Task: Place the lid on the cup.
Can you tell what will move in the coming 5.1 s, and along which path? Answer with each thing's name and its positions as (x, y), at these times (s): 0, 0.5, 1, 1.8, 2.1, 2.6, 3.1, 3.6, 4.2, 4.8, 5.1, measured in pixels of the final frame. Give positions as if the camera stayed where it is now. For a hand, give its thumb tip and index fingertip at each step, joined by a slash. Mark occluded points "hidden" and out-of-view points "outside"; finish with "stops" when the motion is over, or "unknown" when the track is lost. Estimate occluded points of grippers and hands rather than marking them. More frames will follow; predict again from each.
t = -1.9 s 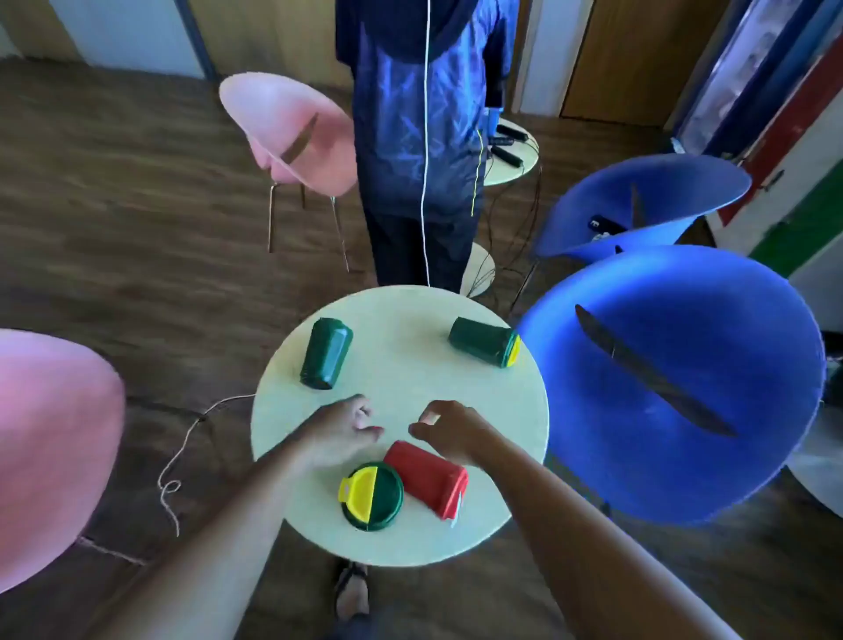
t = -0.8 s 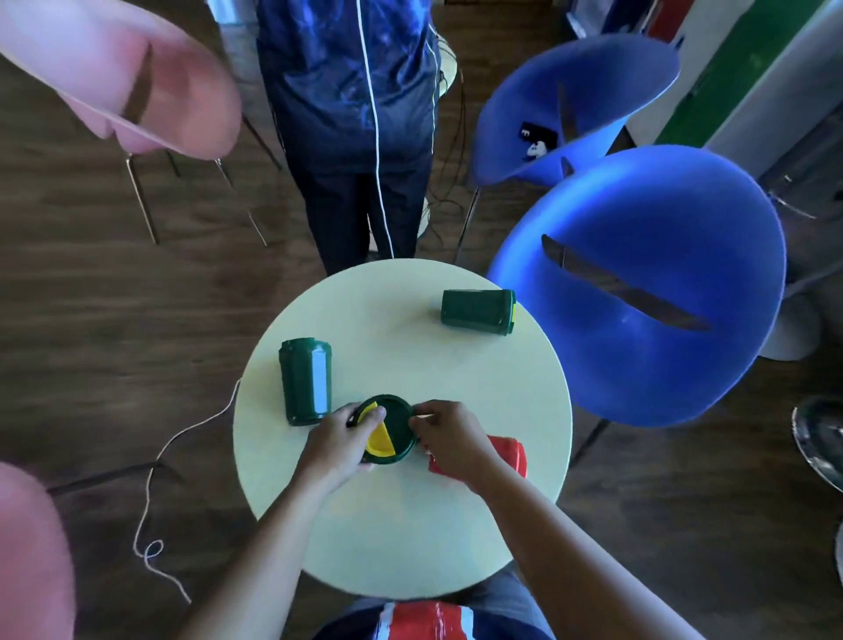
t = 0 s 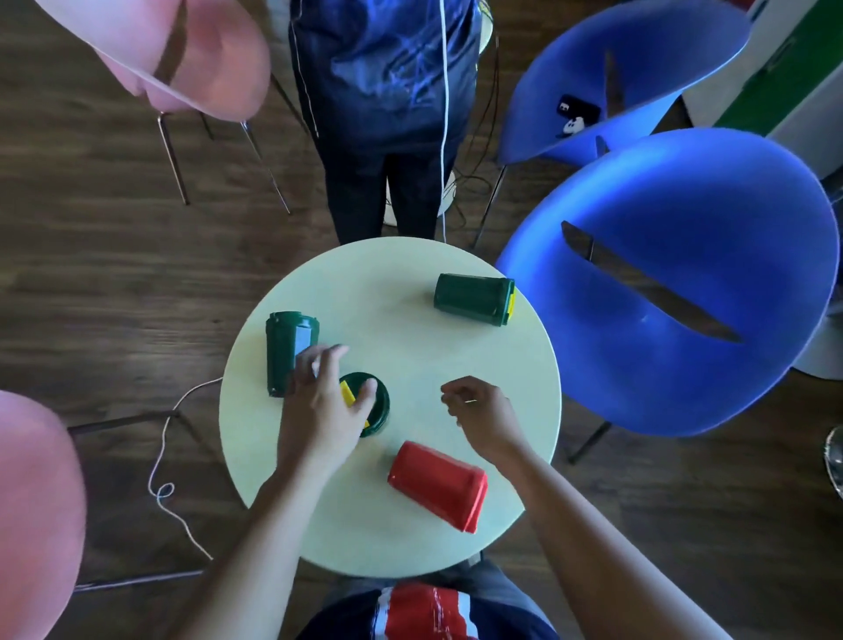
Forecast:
red cup with white lid flap: (439, 486) (435, 509) (431, 530) (467, 431) (454, 403) (426, 395) (422, 397) stops
right hand: (450, 400)/(437, 396) (496, 526)/(467, 496) (476, 527)/(462, 509) (503, 407)/(512, 412) (482, 385)/(490, 371) (444, 381)/(448, 389) (437, 392)/(447, 401) (438, 395)/(452, 407) (438, 398)/(449, 389) (500, 328)/(499, 331) (526, 303)/(526, 298)

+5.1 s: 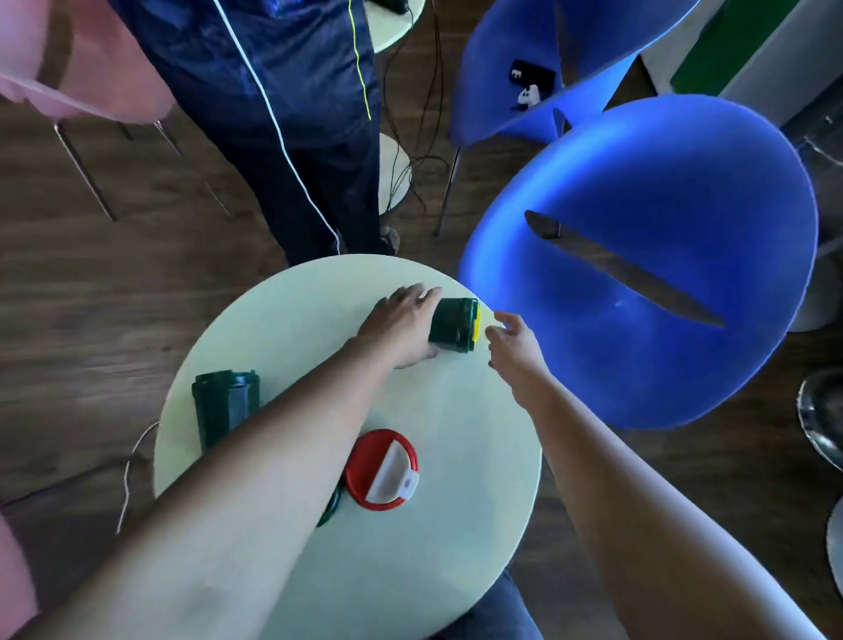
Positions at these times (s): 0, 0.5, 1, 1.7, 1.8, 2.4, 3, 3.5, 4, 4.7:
green cup with yellow lid flap: (448, 325) (429, 312) (364, 383) (363, 395) stops
green cup with yellow lid flap: (227, 406) (227, 406) (227, 406) (227, 406) (227, 406) (227, 406) (226, 408) (249, 400) (283, 416) (289, 417)
left hand: (435, 350)/(435, 292) (437, 346)/(415, 294) (347, 373)/(351, 362) (344, 388)/(351, 371) (345, 388)/(350, 371) (173, 387)/(180, 412) (165, 367)/(196, 384) (217, 395)/(221, 375) (265, 407)/(273, 392) (278, 403)/(274, 382)
right hand: (491, 330)/(491, 320) (457, 305)/(451, 315) (375, 367)/(385, 369) (370, 387)/(383, 386) (371, 385)/(384, 385) (203, 351)/(209, 359) (222, 374)/(223, 395) (300, 394)/(281, 383) (376, 463)/(372, 411) (376, 457)/(372, 409)

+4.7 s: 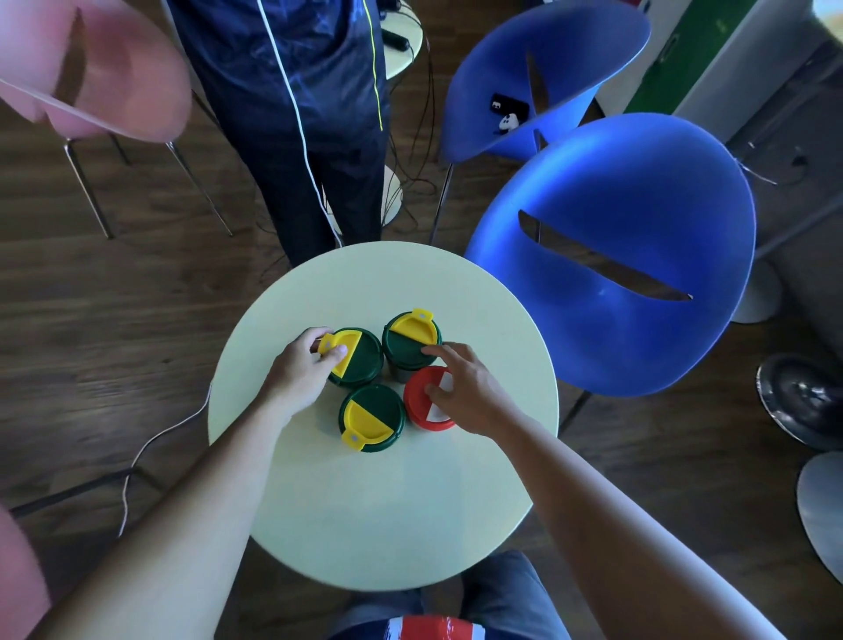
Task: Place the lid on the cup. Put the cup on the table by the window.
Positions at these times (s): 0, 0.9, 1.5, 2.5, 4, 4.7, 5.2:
green cup with yellow lid flap: (352, 358) (392, 381) hidden hidden hidden hidden hidden
left hand: (343, 346)/(334, 333) (597, 243)/(603, 174) outside outside outside outside outside
right hand: (432, 386)/(424, 349) (663, 272)/(679, 238) outside outside outside outside outside

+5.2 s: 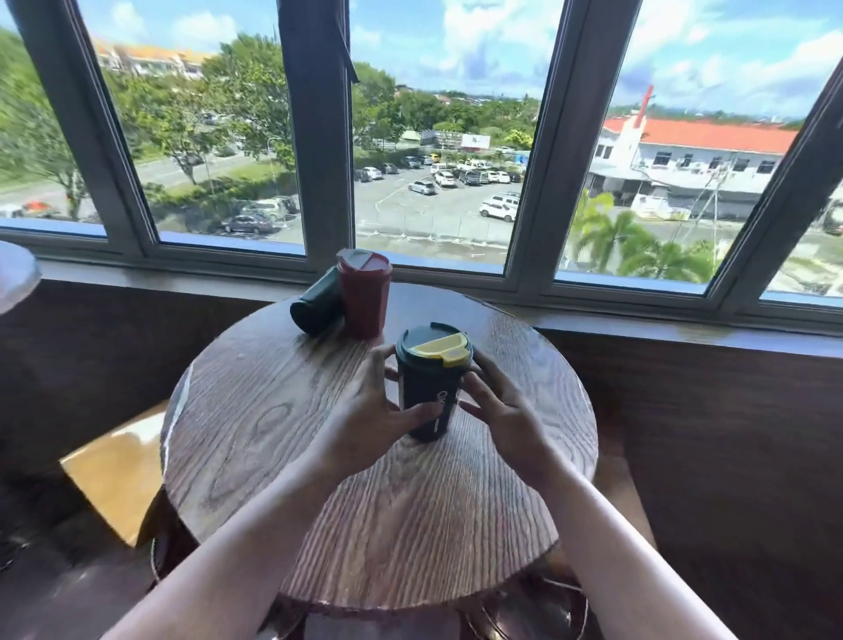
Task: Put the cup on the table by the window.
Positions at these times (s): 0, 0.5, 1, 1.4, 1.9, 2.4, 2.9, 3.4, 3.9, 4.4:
red cup with white lid flap: (365, 293) (365, 293) (364, 295) (380, 295) (408, 329) (431, 320) (435, 316) (444, 314) (434, 315) (434, 315)
left hand: (439, 408)/(408, 344) (387, 348)/(363, 295) (358, 255)/(340, 252) (367, 254)/(366, 256) (415, 284)/(430, 283) (440, 284)/(454, 285) (446, 285)/(449, 291) (451, 288)/(452, 294) (410, 254)/(414, 261) (357, 287)/(333, 274)
right hand: (469, 380)/(460, 346) (466, 284)/(458, 293) (378, 251)/(382, 247) (382, 255)/(395, 264) (416, 284)/(434, 309) (443, 295)/(470, 323) (449, 295)/(474, 328) (460, 292)/(481, 328) (446, 248)/(469, 283) (353, 263)/(361, 265)

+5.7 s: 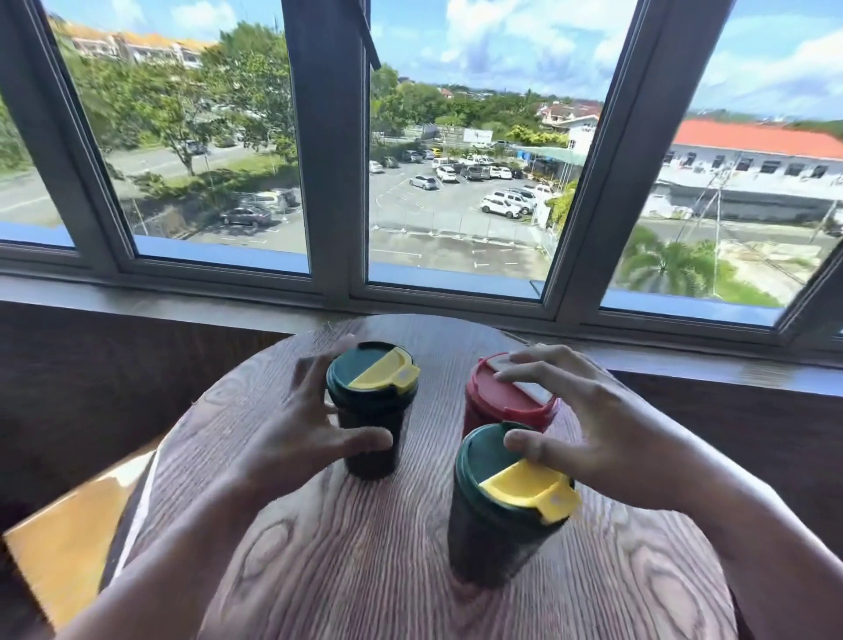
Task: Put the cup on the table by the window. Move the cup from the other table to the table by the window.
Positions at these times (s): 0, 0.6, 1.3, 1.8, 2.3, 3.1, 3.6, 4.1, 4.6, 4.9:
green cup with yellow lid flap: (371, 409) (405, 417) (420, 440) (423, 441) (425, 443) (421, 444) (421, 444) hidden hidden hidden
left hand: (391, 444)/(361, 340) (435, 457)/(389, 387) (418, 484)/(408, 405) (433, 478)/(408, 400) (436, 484)/(411, 396) (354, 406)/(342, 309) outside outside outside outside
right hand: (508, 440)/(490, 378) (526, 436)/(497, 399) (529, 436)/(499, 400) (527, 435)/(500, 402) (529, 433)/(504, 404) (388, 359)/(384, 324) outside outside outside outside

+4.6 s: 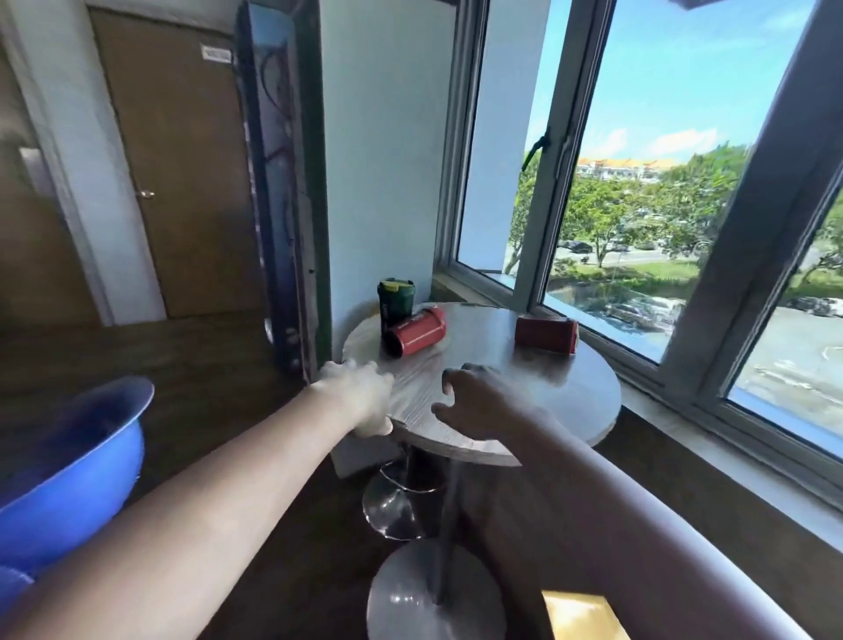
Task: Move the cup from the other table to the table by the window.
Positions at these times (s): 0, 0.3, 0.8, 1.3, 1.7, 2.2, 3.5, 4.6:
red cup with white lid flap: (416, 331) (416, 331) (423, 324) (428, 329) (457, 330) (468, 335) (457, 311) (457, 311)
green cup with yellow lid flap: (395, 306) (395, 306) (395, 306) (395, 306) (395, 306) (395, 306) (393, 308) (440, 320)
left hand: (391, 421)/(380, 386) (389, 381)/(383, 357) (414, 335)/(410, 311) (424, 334)/(417, 308) (452, 340)/(441, 300) (455, 343)/(449, 312) (398, 296)/(395, 279) (431, 306)/(446, 286)
right hand: (432, 405)/(443, 389) (424, 370)/(435, 359) (431, 337)/(444, 336) (436, 329)/(437, 341) (473, 320)/(473, 320) (485, 329)/(480, 318) (403, 284)/(398, 280) (475, 303)/(475, 305)

